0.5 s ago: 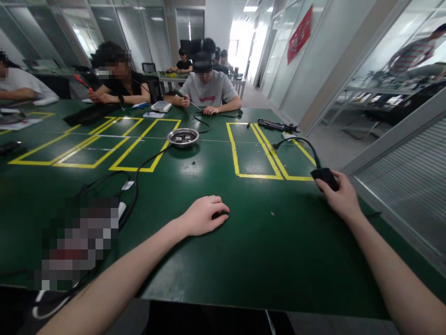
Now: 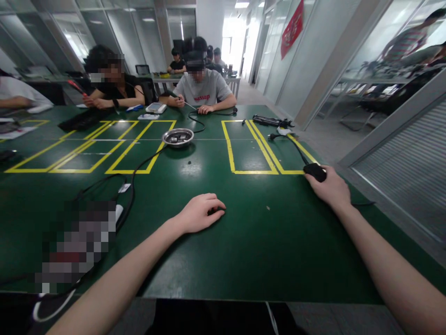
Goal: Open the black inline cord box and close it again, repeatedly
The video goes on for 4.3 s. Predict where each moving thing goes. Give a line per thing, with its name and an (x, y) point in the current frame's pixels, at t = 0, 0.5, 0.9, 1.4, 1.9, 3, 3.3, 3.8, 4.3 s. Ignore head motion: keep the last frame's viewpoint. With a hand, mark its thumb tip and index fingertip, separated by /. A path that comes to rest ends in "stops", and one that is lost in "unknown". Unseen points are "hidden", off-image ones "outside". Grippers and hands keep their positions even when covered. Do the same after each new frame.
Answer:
black power cord with inline circuit board: (315, 175) (310, 178) (313, 174) (326, 171) (306, 177) (249, 210) (245, 211) (242, 214) (227, 215)
black plastic box lid: (318, 172) (316, 173) (315, 171) hidden hidden (219, 218) (217, 217) (219, 213) (217, 209)
black plastic box base: (313, 178) (307, 180) (308, 178) (308, 181) (300, 181) (230, 235) (228, 233) (228, 233) (216, 240)
left hand: (223, 212)/(224, 212) (222, 212)/(224, 212) (222, 212)/(223, 212) (221, 213)/(223, 212) (221, 212)/(223, 211) (219, 228)/(224, 215) (220, 227)/(222, 214) (223, 232)/(228, 207) (224, 240)/(229, 206)

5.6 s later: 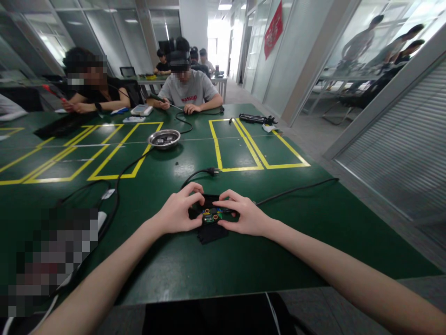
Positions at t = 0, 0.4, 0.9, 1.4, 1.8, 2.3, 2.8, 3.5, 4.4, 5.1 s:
black power cord with inline circuit board: (212, 216) (210, 212) (210, 209) (216, 224) (213, 216) stops
black plastic box base: (213, 234) (213, 234) (213, 234) (213, 234) (215, 223) stops
left hand: (200, 215)/(201, 209) (198, 212)/(198, 211) (200, 210)/(196, 212) (204, 231)/(201, 225) (202, 221)/(200, 218) (200, 216)/(201, 216) (200, 216)/(198, 222) (144, 193)/(127, 184) (204, 219)/(199, 220) (201, 220)/(201, 218)
right hand: (219, 223)/(211, 207) (220, 220)/(211, 202) (225, 204)/(224, 205) (229, 214)/(233, 217) (228, 209)/(231, 212) (227, 210)/(227, 212) (229, 212)/(227, 215) (226, 215)/(226, 215) (229, 214)/(227, 215) (229, 218)/(229, 219)

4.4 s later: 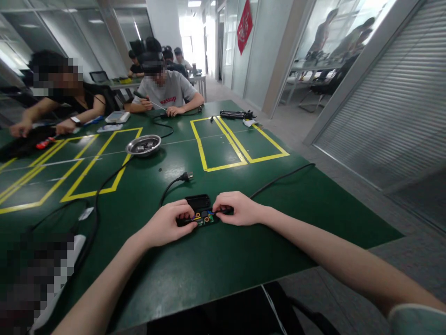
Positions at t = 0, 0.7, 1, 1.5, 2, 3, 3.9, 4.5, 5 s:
black plastic box lid: (198, 202) (198, 202) (198, 202) (198, 202) (198, 201) (203, 218) (204, 216) (206, 212) (209, 214)
left hand: (194, 224)/(189, 225) (191, 225)/(190, 223) (189, 222)/(185, 228) (196, 219)/(190, 227) (190, 208)/(195, 195) (199, 230)/(202, 217) (212, 227)/(204, 221) (209, 221)/(206, 207) (209, 223)/(208, 211)
right hand: (218, 214)/(216, 215) (219, 218)/(219, 219) (216, 224)/(219, 219) (215, 224)/(218, 219) (213, 209)/(201, 195) (220, 224)/(209, 217) (212, 223)/(210, 215) (208, 222)/(206, 212) (209, 224)/(209, 215)

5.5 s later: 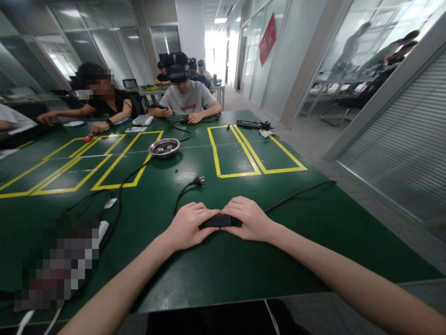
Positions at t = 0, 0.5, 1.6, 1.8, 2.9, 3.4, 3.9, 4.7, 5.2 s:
black power cord with inline circuit board: (220, 221) (217, 220) (288, 157) (292, 163) (294, 165) (294, 166) (295, 168) (226, 232) (224, 221)
black plastic box lid: (220, 220) (217, 218) (288, 155) (292, 161) hidden hidden hidden (211, 229) (218, 204)
black plastic box base: (220, 224) (217, 225) (287, 160) (291, 165) (291, 169) (291, 170) (286, 170) (230, 237) (225, 239)
left hand: (218, 227)/(220, 214) (218, 224)/(213, 219) (217, 229)/(224, 223) (216, 228)/(223, 224) (216, 228)/(222, 223) (216, 228)/(222, 223) (216, 229)/(222, 223) (224, 242)/(222, 226) (218, 228)/(218, 220)
right hand: (220, 226)/(220, 219) (222, 231)/(211, 209) (284, 159)/(288, 152) (287, 165)/(292, 159) unknown

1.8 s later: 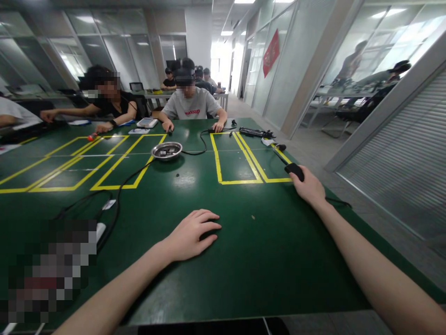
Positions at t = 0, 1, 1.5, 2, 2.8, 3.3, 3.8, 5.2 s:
black power cord with inline circuit board: (295, 172) (296, 175) (297, 176) (298, 177) (227, 240) (224, 229) stops
black plastic box lid: (295, 170) hidden hidden hidden (211, 236) (219, 210) stops
black plastic box base: (293, 175) (293, 178) (293, 180) (289, 179) (231, 246) (227, 248) (226, 239) (226, 239)
left hand: (216, 236)/(223, 232) (215, 236)/(222, 231) (215, 236)/(222, 231) (215, 236)/(222, 231) (224, 251)/(222, 235) (218, 236)/(218, 227) (212, 230)/(218, 219) (203, 214)/(187, 227)

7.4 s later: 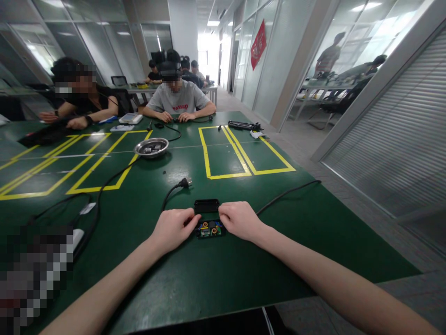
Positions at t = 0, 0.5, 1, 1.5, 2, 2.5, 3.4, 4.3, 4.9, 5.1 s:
black plastic box lid: (207, 206) (207, 206) (208, 213) (210, 226) (209, 228) (210, 227) (207, 225) (212, 221) (206, 223) (206, 222)
black plastic box base: (210, 234) (210, 234) (210, 234) (209, 233) (208, 234) (210, 234) (205, 226) (208, 221) (205, 225) (204, 225)
left hand: (198, 215)/(187, 228) (196, 212)/(196, 205) (197, 217)/(204, 211) (204, 239)/(206, 227) (204, 239)/(207, 228) (204, 239)/(207, 225) (208, 232)/(208, 222) (206, 228)/(209, 220) (207, 229)/(210, 219) (206, 223)/(207, 221)
right hand: (222, 214)/(223, 223) (220, 205)/(214, 196) (218, 215)/(214, 212) (219, 236)/(211, 225) (217, 239)/(211, 227) (217, 238)/(211, 227) (206, 232)/(206, 222) (206, 233)/(209, 221) (212, 232)/(208, 221) (212, 232)/(205, 221)

